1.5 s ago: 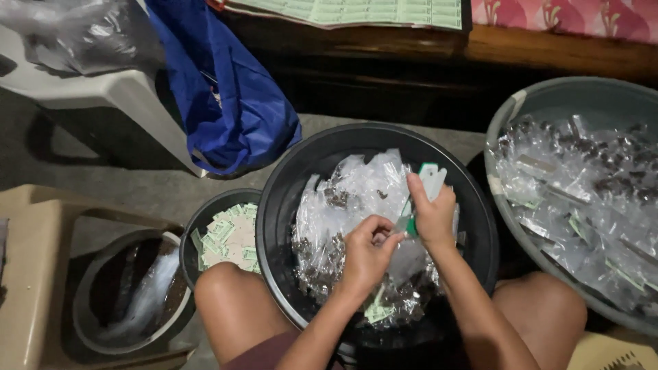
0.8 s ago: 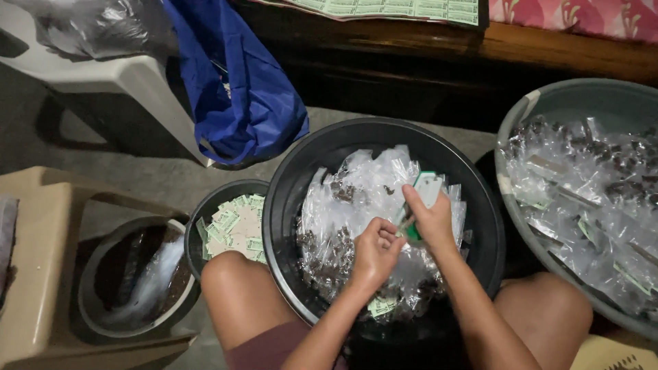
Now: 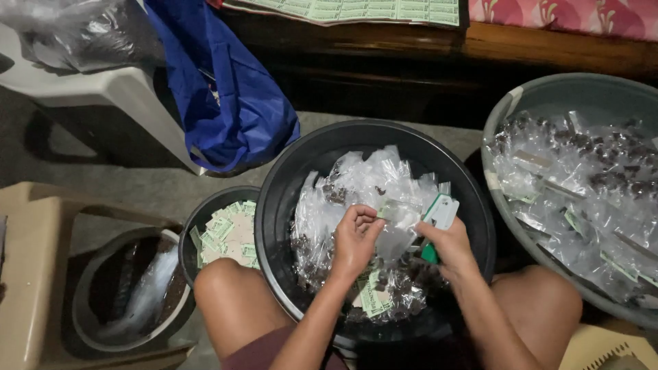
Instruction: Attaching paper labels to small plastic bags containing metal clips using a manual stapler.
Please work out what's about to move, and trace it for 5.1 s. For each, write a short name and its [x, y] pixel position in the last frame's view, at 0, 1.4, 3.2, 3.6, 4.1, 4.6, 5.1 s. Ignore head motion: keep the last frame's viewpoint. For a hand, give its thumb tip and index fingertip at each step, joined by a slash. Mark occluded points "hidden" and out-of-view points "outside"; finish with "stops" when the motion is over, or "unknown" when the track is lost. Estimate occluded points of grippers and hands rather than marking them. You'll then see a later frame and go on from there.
green and white stapler: [439, 217] [454, 218] hidden [498, 227] [429, 245] [417, 236] [510, 186]
clear clip bags with green paper label: [399, 218] [418, 233] hidden hidden hidden hidden hidden
clear clip bags with green paper label: hidden hidden hidden hidden [382, 273] [382, 231] [465, 188]
left hand: [385, 223]/[374, 213] [415, 243]/[422, 216] [366, 287]/[360, 264] [369, 290]/[360, 267] [379, 274]/[376, 269] [373, 232]/[375, 228] [408, 189]/[387, 187]
right hand: [409, 225]/[422, 214] [435, 234]/[444, 213] [562, 201]/[588, 204] [469, 238]/[492, 228] [416, 260]/[425, 241] [416, 251]/[415, 224] [484, 188]/[491, 183]

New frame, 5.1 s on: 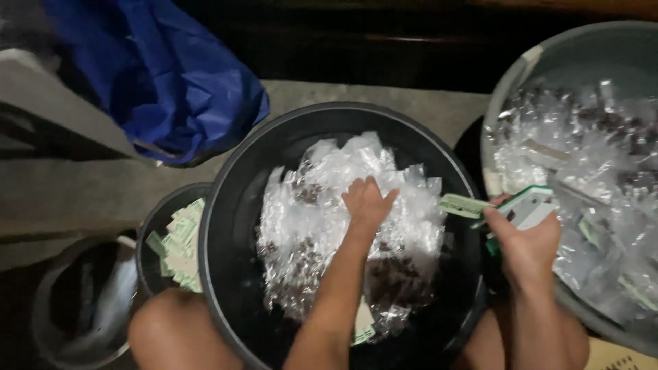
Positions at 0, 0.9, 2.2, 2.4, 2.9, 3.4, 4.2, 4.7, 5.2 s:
green and white stapler: [522, 210] [510, 226] [481, 268] [521, 256] [455, 219] [596, 208] [481, 230] [540, 269] [605, 294]
clear clip bags with green paper label: [463, 207] [415, 234] [393, 299] [386, 288] [417, 272] [493, 198] [434, 238] [433, 288] [438, 271]
left hand: [396, 189]/[372, 185] [406, 265]/[374, 207] [386, 320]/[397, 304] [392, 307]/[384, 281] [425, 289]/[415, 276] [441, 170]/[442, 174] [426, 244]/[417, 233] [420, 293]/[455, 305] [427, 277]/[416, 257]
right hand: [487, 209]/[497, 203] [443, 238]/[461, 227] [439, 268]/[451, 243] [506, 237]/[503, 215] [436, 209]/[440, 226] [531, 203]/[560, 203] [450, 234]/[475, 233] [463, 269]/[484, 265] [522, 260]/[541, 261]

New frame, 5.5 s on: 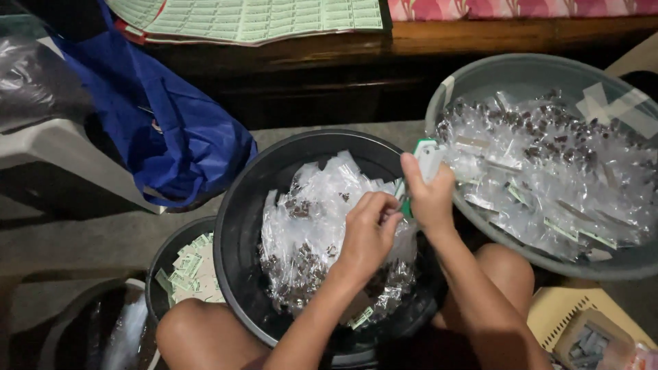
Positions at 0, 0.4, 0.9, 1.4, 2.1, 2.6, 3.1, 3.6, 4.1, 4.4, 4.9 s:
green and white stapler: [425, 166] [461, 164] [528, 183] [497, 192] [436, 189] [443, 197] [422, 164] [413, 174] [432, 207] [401, 219] [417, 217]
clear clip bags with green paper label: [399, 206] [403, 175] [466, 177] [439, 193] [377, 199] [391, 220] [391, 213] [392, 224] [387, 211] [378, 212] [376, 219]
left hand: [398, 216]/[395, 208] [389, 178]/[385, 167] [396, 223]/[392, 227] [371, 177]/[371, 183] [389, 207]/[372, 151] [396, 217]/[402, 207] [399, 218]/[395, 207] [396, 228]/[387, 221] [380, 218]/[359, 209] [401, 238]/[373, 196] [356, 188]/[344, 162]
right hand: [406, 161]/[410, 178] [423, 174]/[433, 164] [494, 185]/[509, 178] [464, 201]/[472, 192] [396, 209]/[413, 194] [407, 216]/[424, 201] [403, 157]/[410, 176] [396, 167]/[403, 183] [398, 222]/[410, 212] [383, 228]/[396, 216] [393, 235]/[406, 224]

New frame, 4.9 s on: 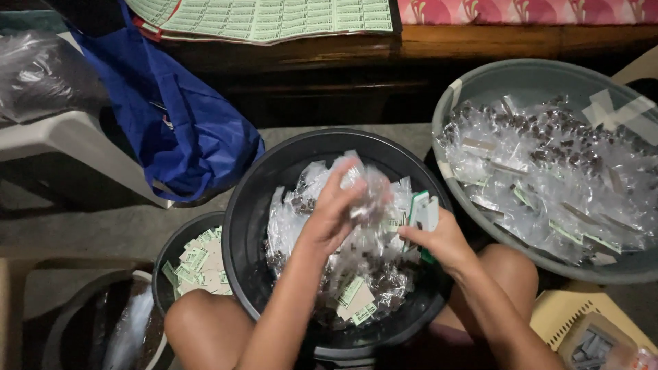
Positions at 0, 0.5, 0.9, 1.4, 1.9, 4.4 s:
green and white stapler: [423, 216] [442, 207] [440, 212] [438, 218] [431, 227] hidden
clear clip bags with green paper label: [382, 216] [401, 221] [398, 223] [402, 231] [391, 237] hidden
left hand: [364, 184]/[353, 159] [381, 230]/[390, 209] [393, 245]/[386, 225] [385, 224]/[381, 214] [378, 205]/[367, 185] [322, 278]/[322, 273]
right hand: [398, 232]/[411, 222] [413, 220]/[424, 211] [410, 221]/[423, 215] [413, 234]/[425, 222] [409, 245]/[416, 232] [429, 311]/[461, 289]

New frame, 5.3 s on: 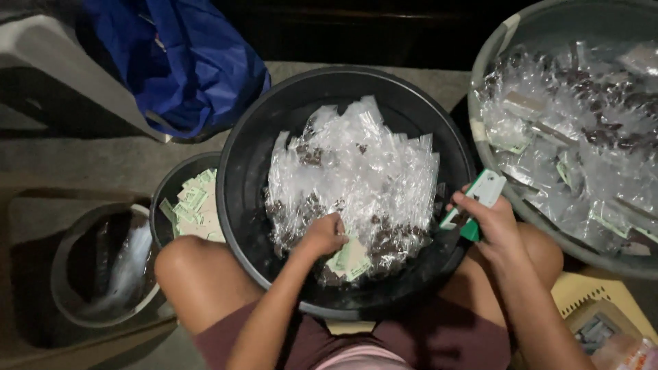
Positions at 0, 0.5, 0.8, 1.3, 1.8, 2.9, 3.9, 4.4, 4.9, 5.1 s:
green and white stapler: [479, 197] [474, 170] [500, 169] [470, 168] [511, 150] [463, 132] [512, 171] [461, 180] [452, 158] [481, 147]
clear clip bags with green paper label: [341, 236] [438, 159] [462, 156] [417, 163] [424, 154] [413, 181] [454, 172] [412, 184] [400, 158] [402, 156]
left hand: [348, 240]/[340, 234] [405, 157]/[397, 156] [370, 187]/[365, 189] [397, 133]/[386, 135] [438, 175]/[420, 116] [418, 193]/[413, 178] [357, 212]/[358, 221] [367, 149]/[360, 151] [389, 177]/[379, 164] [391, 180]/[347, 131]
right hand: [445, 195]/[455, 189] [444, 173]/[461, 163] [466, 170]/[493, 162] [436, 175]/[455, 163] [455, 163]/[483, 143] [447, 121]/[446, 138] [475, 171]/[496, 171] [429, 188]/[453, 173] [415, 162]/[440, 151] [421, 158]/[452, 145]

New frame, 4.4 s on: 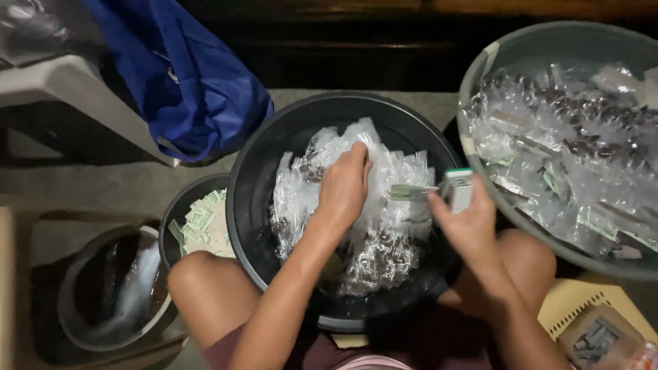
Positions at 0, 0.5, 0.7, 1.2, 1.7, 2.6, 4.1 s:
green and white stapler: [458, 190] [447, 168] [472, 158] [461, 166] [466, 166] [482, 139] [430, 179]
clear clip bags with green paper label: [412, 195] [401, 169] [402, 166] [399, 173] [403, 178] [401, 174] [395, 180]
left hand: [370, 164]/[364, 166] [392, 186]/[382, 174] [394, 187]/[354, 146] [402, 170]/[396, 133] [394, 187]/[401, 172] [389, 177]/[389, 169] [385, 169]/[380, 169]
right hand: [428, 199]/[450, 185] [414, 173]/[435, 163] [420, 169]/[446, 157] [416, 181]/[435, 167] [420, 176]/[437, 167] [438, 132]/[448, 140] [403, 189]/[420, 178]

